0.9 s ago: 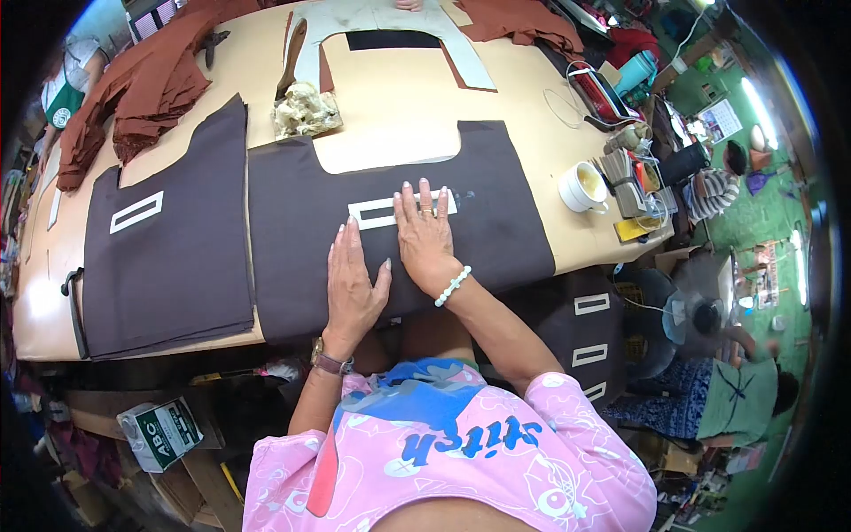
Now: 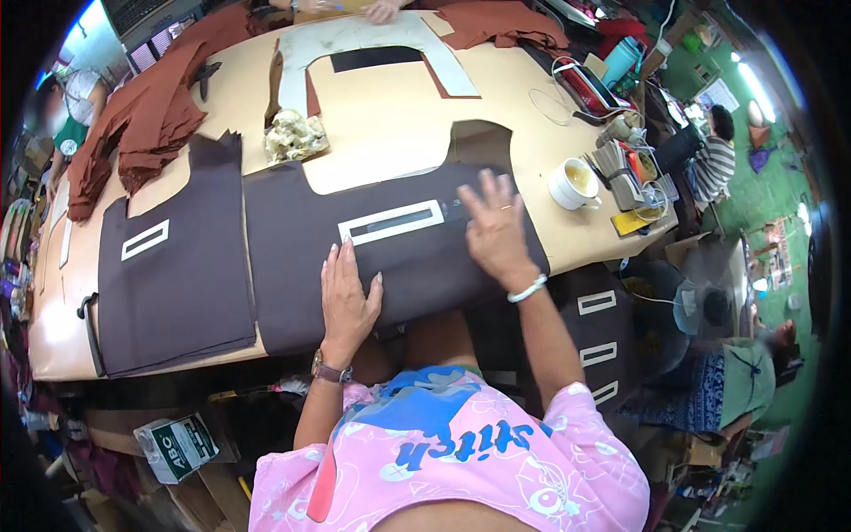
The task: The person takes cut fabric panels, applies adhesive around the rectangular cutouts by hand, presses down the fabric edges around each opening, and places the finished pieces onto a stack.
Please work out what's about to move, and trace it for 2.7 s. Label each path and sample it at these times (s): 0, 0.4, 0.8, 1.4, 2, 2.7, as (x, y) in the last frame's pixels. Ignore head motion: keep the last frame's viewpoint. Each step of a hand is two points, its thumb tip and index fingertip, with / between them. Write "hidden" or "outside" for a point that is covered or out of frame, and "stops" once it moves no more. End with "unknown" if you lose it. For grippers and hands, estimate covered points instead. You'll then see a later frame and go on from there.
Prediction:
right hand: (475, 222)/(466, 190) (549, 197)/(562, 173) (556, 186)/(576, 176) (567, 171)/(584, 167) (584, 198)/(581, 188) (569, 201)/(573, 177)

